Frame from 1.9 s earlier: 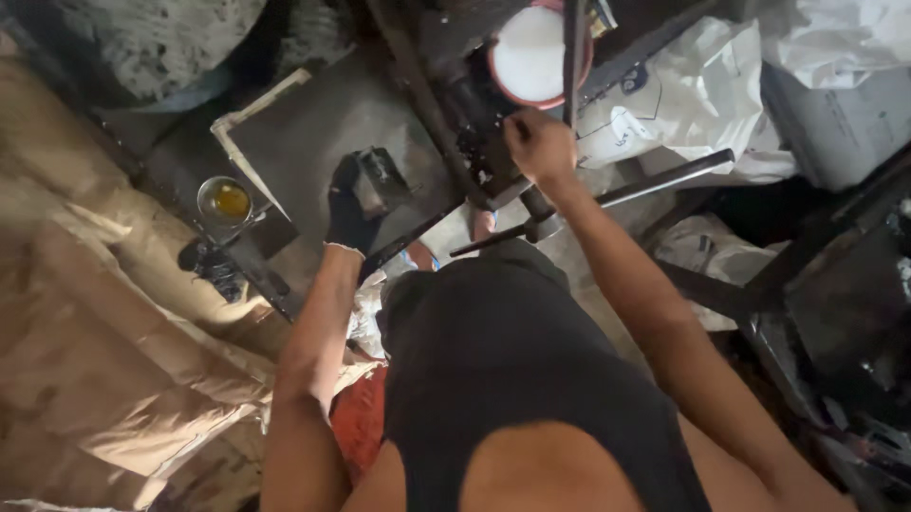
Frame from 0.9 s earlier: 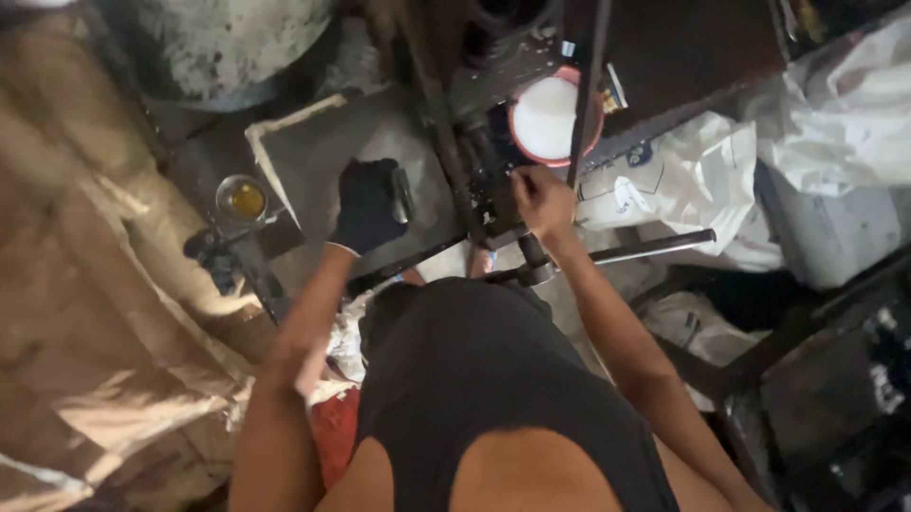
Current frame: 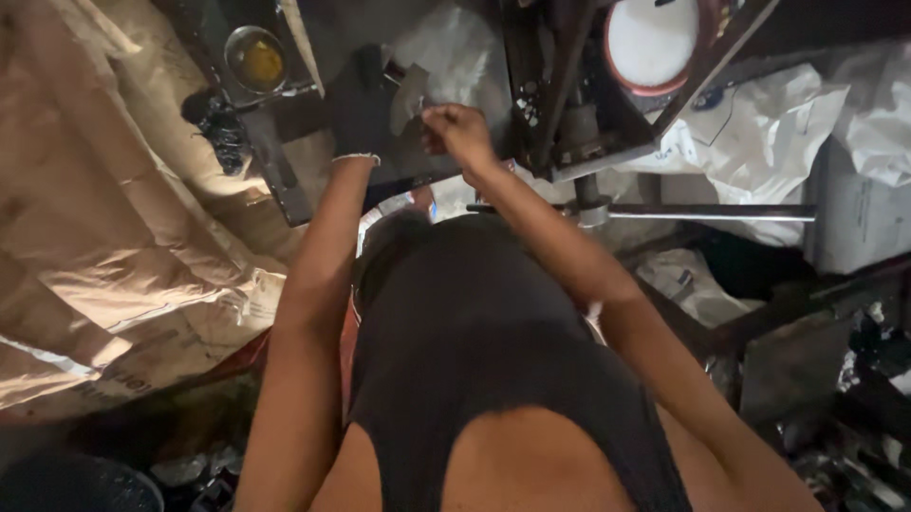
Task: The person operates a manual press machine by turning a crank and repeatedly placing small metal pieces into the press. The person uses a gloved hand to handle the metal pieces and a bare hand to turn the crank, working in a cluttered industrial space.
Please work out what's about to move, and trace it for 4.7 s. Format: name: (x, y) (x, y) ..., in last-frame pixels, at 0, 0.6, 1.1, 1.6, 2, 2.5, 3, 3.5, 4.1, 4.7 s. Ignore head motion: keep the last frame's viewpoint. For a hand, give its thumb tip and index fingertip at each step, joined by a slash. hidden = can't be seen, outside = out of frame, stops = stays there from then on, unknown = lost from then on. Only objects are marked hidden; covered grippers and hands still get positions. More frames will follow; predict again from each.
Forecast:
steel mold block with pins: (406, 94) (378, 75) (373, 89) (376, 100) (382, 85) (382, 85) (382, 85) (397, 72) hidden hidden
flat steel mold plate: hidden hidden (441, 140) (441, 140) (466, 90) (500, 22) (449, 96) hidden hidden hidden
white molded plastic piece: (419, 105) (449, 73) hidden hidden hidden hidden hidden hidden hidden hidden
left hand: (390, 64)/(379, 52) (355, 123)/(334, 93) (403, 138)/(366, 86) (392, 130)/(373, 122) (492, 69)/(466, 30) (500, 39)/(486, 23) (390, 135)/(377, 117) (417, 103)/(369, 57) (489, 9)/outside (527, 4)/outside
right hand: (428, 113)/(424, 117) (463, 103)/(458, 104) (396, 68)/(358, 18) (402, 93)/(381, 74) (586, 88)/(591, 94) (587, 93)/(592, 95) (436, 110)/(463, 58) (450, 111)/(451, 89) (586, 77)/(590, 89) (589, 86)/(596, 104)

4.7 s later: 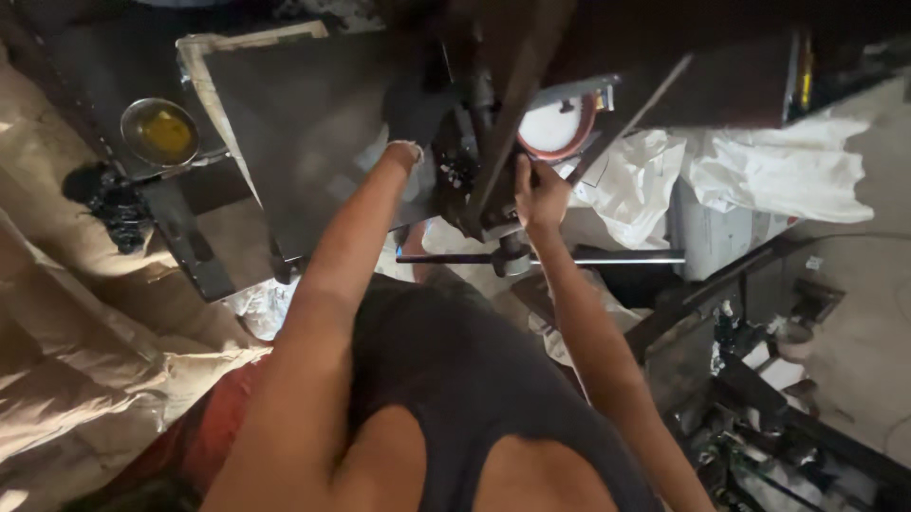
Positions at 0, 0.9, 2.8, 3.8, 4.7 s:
steel crank bar: (511, 259) (496, 238) (531, 248) stops
left hand: (460, 89)/(429, 55) (387, 199)/(388, 190) (494, 161)/(501, 163) (499, 164)/(503, 171) (498, 150)/(504, 154)
right hand: (521, 158)/(527, 171) (475, 209)/(476, 211) outside outside unknown

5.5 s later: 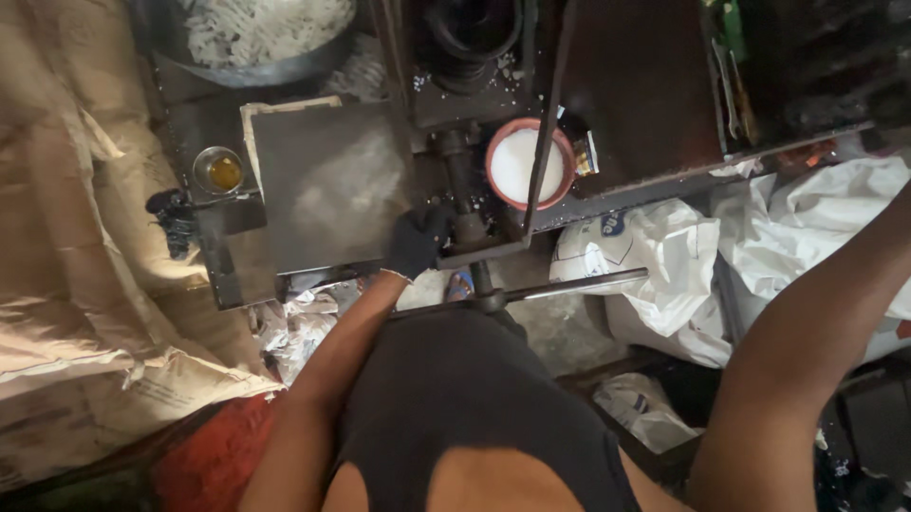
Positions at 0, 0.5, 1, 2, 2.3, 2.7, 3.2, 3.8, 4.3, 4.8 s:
left hand: (445, 216)/(449, 222) (443, 210)/(452, 224) (438, 214)/(447, 218) (442, 222)/(449, 211) (447, 224)/(448, 221) (449, 223)/(447, 223) (445, 217)/(449, 216) (418, 246)/(408, 232) (410, 322)/(399, 325) (435, 303)/(432, 293)

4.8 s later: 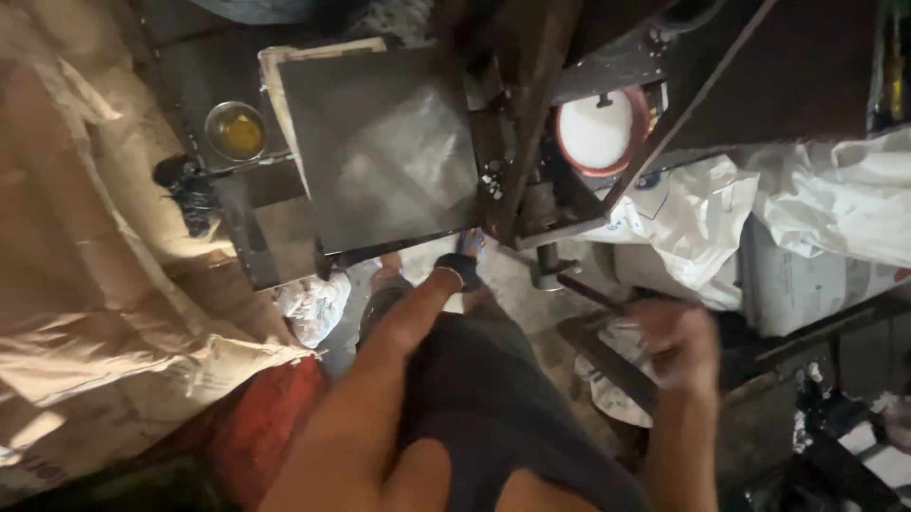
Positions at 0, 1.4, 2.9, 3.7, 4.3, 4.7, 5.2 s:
steel mold block with pins: hidden hidden (375, 176) (375, 176) (395, 185) (402, 204) (459, 196)
left hand: (483, 279)/(476, 267) (470, 139)/(462, 110) (383, 266)/(375, 237) (447, 131)/(438, 113) (403, 209)/(388, 151) (418, 217)/(394, 174) (456, 211)/(448, 172)
right hand: (692, 321)/(665, 342) (544, 106)/(536, 102) (395, 239)/(431, 177) (562, 199)/(566, 195) (561, 196)/(565, 197) (561, 201)/(566, 200) (566, 203)/(570, 200)

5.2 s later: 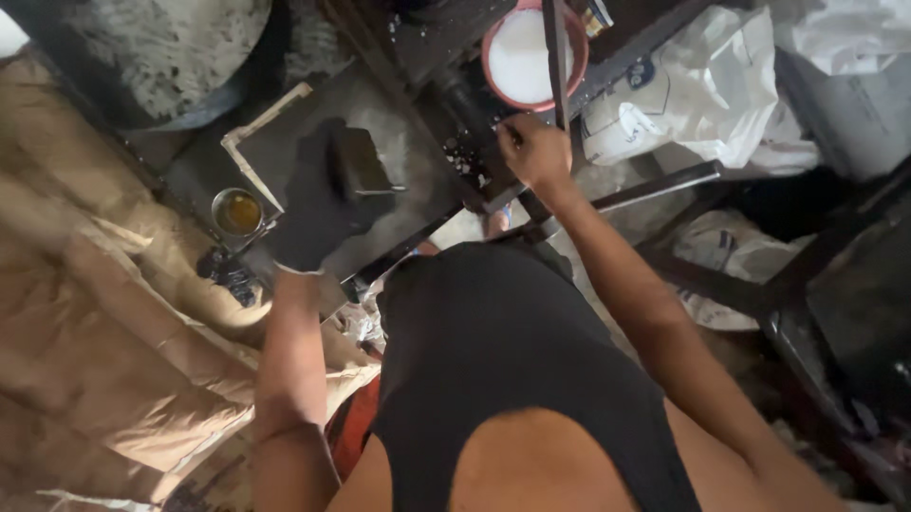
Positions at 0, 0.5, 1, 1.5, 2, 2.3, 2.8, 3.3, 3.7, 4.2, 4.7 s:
steel mold block with pins: (360, 161) (382, 172) (321, 196) (336, 194) (320, 188) (317, 194) (317, 194) (317, 194) (320, 194) (337, 202) (338, 199)
white molded plastic piece: hidden hidden hidden hidden (364, 191) (363, 212) (374, 223) (335, 124) hidden hidden hidden
left hand: (364, 176)/(354, 144) (392, 193)/(371, 144) (323, 192)/(297, 156) (320, 175)/(313, 171) (319, 196)/(301, 184) (319, 241)/(294, 221) (331, 238)/(300, 212) (342, 234)/(301, 214) (352, 217)/(311, 192) (361, 221)/(337, 218) (415, 94)/(388, 76)
right hand: (501, 132)/(506, 127) (492, 130)/(497, 124) (422, 211)/(420, 202) (361, 196)/(364, 202) (387, 196)/(388, 199) (396, 185)/(398, 194) (380, 239)/(377, 205) (345, 140)/(347, 120) (344, 172)/(284, 169) (339, 194)/(313, 189) (484, 139)/(491, 138)

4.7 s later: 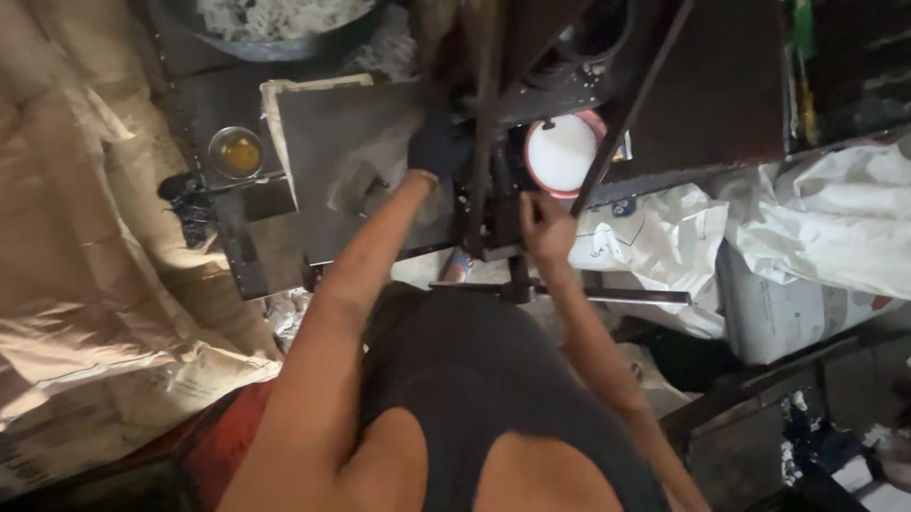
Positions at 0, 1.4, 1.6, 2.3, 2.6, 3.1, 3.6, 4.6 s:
steel mold block with pins: (359, 188) (378, 170) (389, 153) hidden hidden hidden hidden hidden
steel crank bar: (518, 290) (518, 290) (518, 290) (518, 290) (518, 290) (520, 279) (506, 272) (521, 283)
left hand: (472, 130)/(453, 104) (386, 200)/(347, 164) (391, 180)/(365, 140) (452, 122)/(425, 87) (474, 115)/(445, 86) (410, 183)/(405, 175) (398, 230)/(405, 222) (441, 300)/(427, 294)
right hand: (525, 195)/(530, 196) (410, 190)/(409, 175) (483, 201)/(483, 192) (518, 185)/(524, 189) (518, 187)/(523, 195) (559, 253)/(562, 259) (490, 240)/(483, 246) (702, 238)/(667, 241)

